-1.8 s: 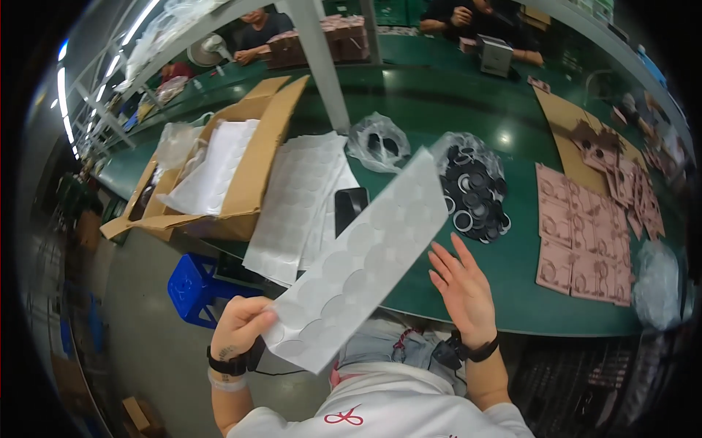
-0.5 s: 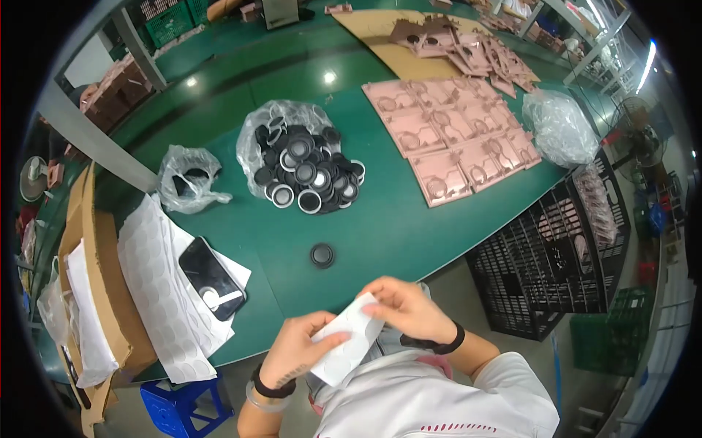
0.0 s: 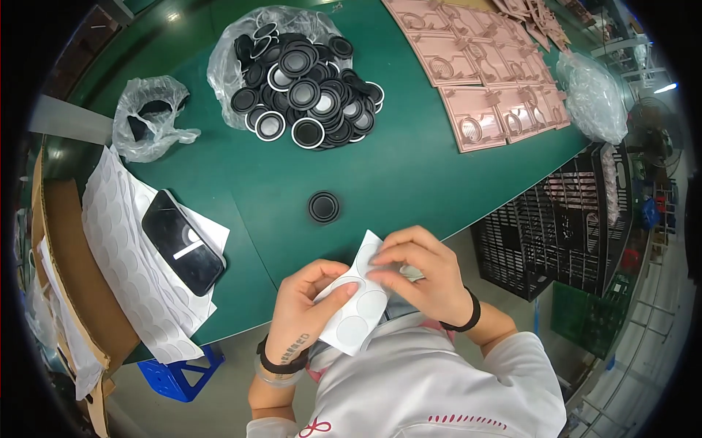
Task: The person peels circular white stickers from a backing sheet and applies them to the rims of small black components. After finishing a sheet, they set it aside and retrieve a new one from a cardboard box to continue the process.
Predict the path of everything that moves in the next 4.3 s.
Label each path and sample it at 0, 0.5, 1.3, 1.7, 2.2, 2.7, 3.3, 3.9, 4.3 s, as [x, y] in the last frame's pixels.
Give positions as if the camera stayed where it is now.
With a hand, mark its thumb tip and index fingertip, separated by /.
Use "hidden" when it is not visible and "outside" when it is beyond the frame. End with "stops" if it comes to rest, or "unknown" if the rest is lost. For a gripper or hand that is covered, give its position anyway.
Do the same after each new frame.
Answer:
white sticker backing sheet: [358, 298] [366, 303] [367, 306] [362, 303] [352, 315] [347, 306] [352, 306] [354, 299] [355, 297]
white ring sticker: hidden hidden hidden hidden hidden [360, 267] [357, 272] [332, 213] [332, 210]
left hand: [356, 287]/[354, 276] [369, 290]/[366, 277] [369, 291]/[366, 277] [362, 290]/[357, 275] [355, 295]/[345, 279] [336, 276]/[320, 256] [335, 282]/[321, 258] [334, 282]/[329, 256] [336, 283]/[333, 233]
right hand: [380, 266]/[385, 253] [387, 286]/[385, 274] [384, 281]/[381, 269] [377, 271]/[375, 260] [358, 286]/[358, 273] [371, 277]/[370, 253] [364, 266]/[361, 256] [349, 208]/[355, 204] [346, 202]/[352, 200]

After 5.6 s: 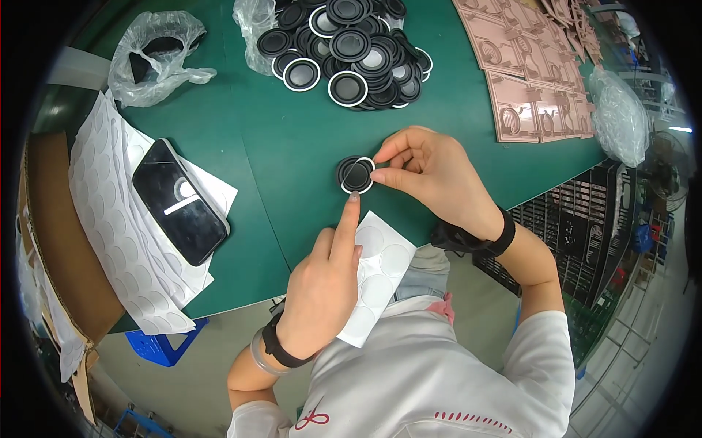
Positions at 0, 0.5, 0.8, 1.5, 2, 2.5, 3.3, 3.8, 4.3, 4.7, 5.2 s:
white sticker backing sheet: [375, 277] [376, 276] [376, 276] [380, 277] [379, 275] [380, 276] [379, 277] [372, 282] [377, 266] [389, 269] [389, 272]
round black disc: [353, 173] [353, 173] [355, 174] [353, 176] [353, 175] [353, 175] [368, 62] [368, 40] stops
left hand: [352, 255]/[350, 195] [353, 251]/[342, 190] [355, 248]/[337, 184] [358, 248]/[335, 182] [361, 245]/[337, 184] [362, 248]/[338, 191] [361, 245]/[356, 202] [365, 264]/[348, 221] [363, 284]/[362, 262] [388, 283]/[387, 265] [392, 283]/[393, 267]
right hand: [377, 179]/[381, 160] [369, 190]/[362, 147] [369, 189]/[359, 145] [369, 189]/[353, 155] [377, 187]/[371, 172] [375, 182]/[376, 179] [383, 57]/[376, 52] [390, 238]/[375, 203] [411, 210]/[411, 190] [403, 283]/[411, 269] [408, 284]/[415, 269]

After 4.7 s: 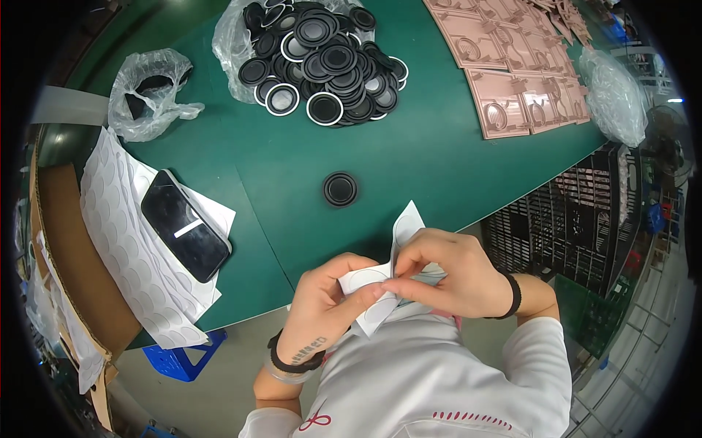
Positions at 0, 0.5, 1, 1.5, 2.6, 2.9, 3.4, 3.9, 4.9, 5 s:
white sticker backing sheet: [382, 276] [383, 278] [374, 281] [366, 277] [364, 265] stops
left hand: [382, 289]/[381, 271] [387, 289]/[387, 273] [378, 278]/[367, 263] [347, 259]/[327, 242] [341, 255]/[339, 231] [342, 255]/[342, 221] [342, 252]/[341, 213] [342, 252]/[340, 211] [346, 245]/[324, 191] [345, 240]/[323, 183]
right hand: [396, 288]/[403, 274] [402, 288]/[408, 274] [394, 274]/[396, 247] [394, 273]/[395, 241] [365, 192]/[372, 188] [369, 191]/[374, 187] [368, 188]/[375, 184] [368, 187]/[375, 180] [360, 196]/[349, 173] [360, 196]/[346, 172]

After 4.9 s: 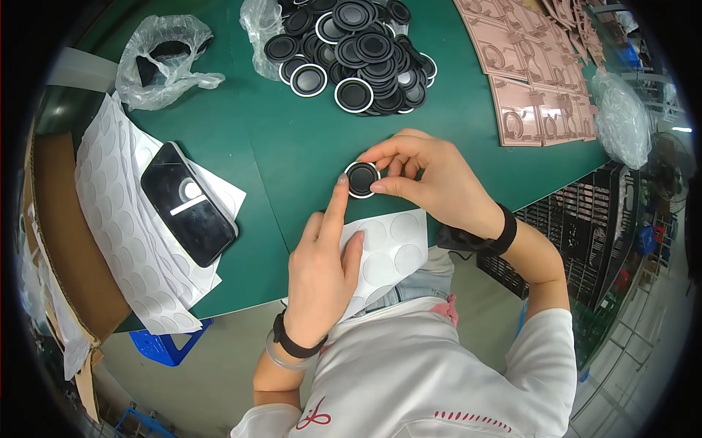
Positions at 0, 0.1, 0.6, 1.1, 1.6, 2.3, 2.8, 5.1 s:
left hand: [356, 238]/[340, 180] [356, 232]/[340, 171] [360, 235]/[345, 186] [359, 235]/[352, 185] [359, 235]/[354, 193] [357, 236]/[360, 199] [359, 237]/[361, 200] [363, 235]/[367, 218]
right hand: [376, 188]/[367, 164] [376, 188]/[364, 162] [376, 190]/[361, 162] [382, 192]/[378, 180] [379, 186]/[377, 179] [381, 161]/[386, 149] [375, 185]/[377, 175] unknown

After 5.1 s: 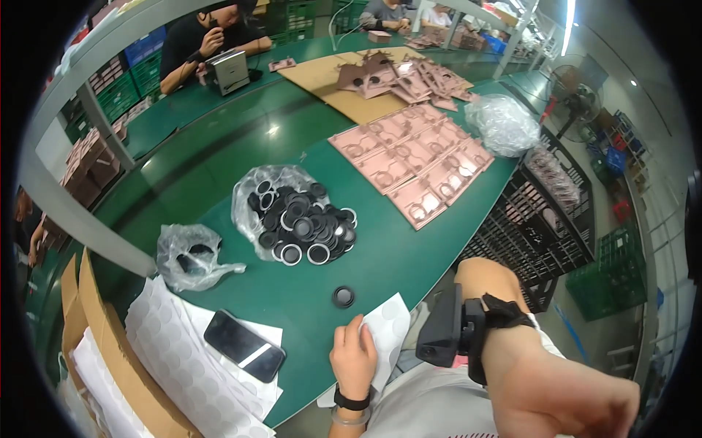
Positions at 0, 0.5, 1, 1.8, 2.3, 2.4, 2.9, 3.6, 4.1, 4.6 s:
white ring sticker: hidden hidden hidden hidden hidden hidden hidden [371, 334] [365, 336] [359, 322]
left hand: [365, 329]/[362, 317] [367, 338]/[352, 322] [360, 337]/[352, 329] [388, 345]/[389, 344] [384, 342]/[383, 340] [383, 341]/[382, 338] [376, 341]/[373, 339] [362, 338]/[345, 330] [354, 340]/[334, 332] [348, 339]/[333, 332]

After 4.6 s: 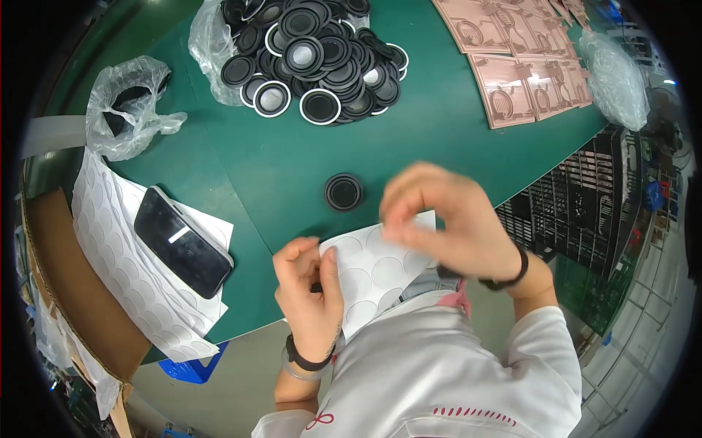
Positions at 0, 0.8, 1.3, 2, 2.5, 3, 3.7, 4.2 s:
white sticker backing sheet: [371, 274] [374, 264] [374, 263] [375, 263] [374, 263] [375, 261] [383, 261] [381, 259]
white ring sticker: [352, 237] [349, 197] [349, 194] [347, 193] [345, 192] [347, 187] hidden hidden
left hand: [329, 254]/[310, 236] [328, 259]/[342, 216] [329, 258]/[341, 214] [325, 252]/[324, 199] [327, 242]/[322, 207] [332, 251]/[347, 214] [344, 242]/[346, 211] [325, 250]/[332, 231]
right hand: [388, 245]/[393, 237] [372, 191]/[378, 186] [373, 188]/[376, 177] [365, 207]/[343, 178] [366, 208]/[356, 187] [370, 196]/[366, 186] [404, 29]/[400, 13] [430, 230]/[435, 200]

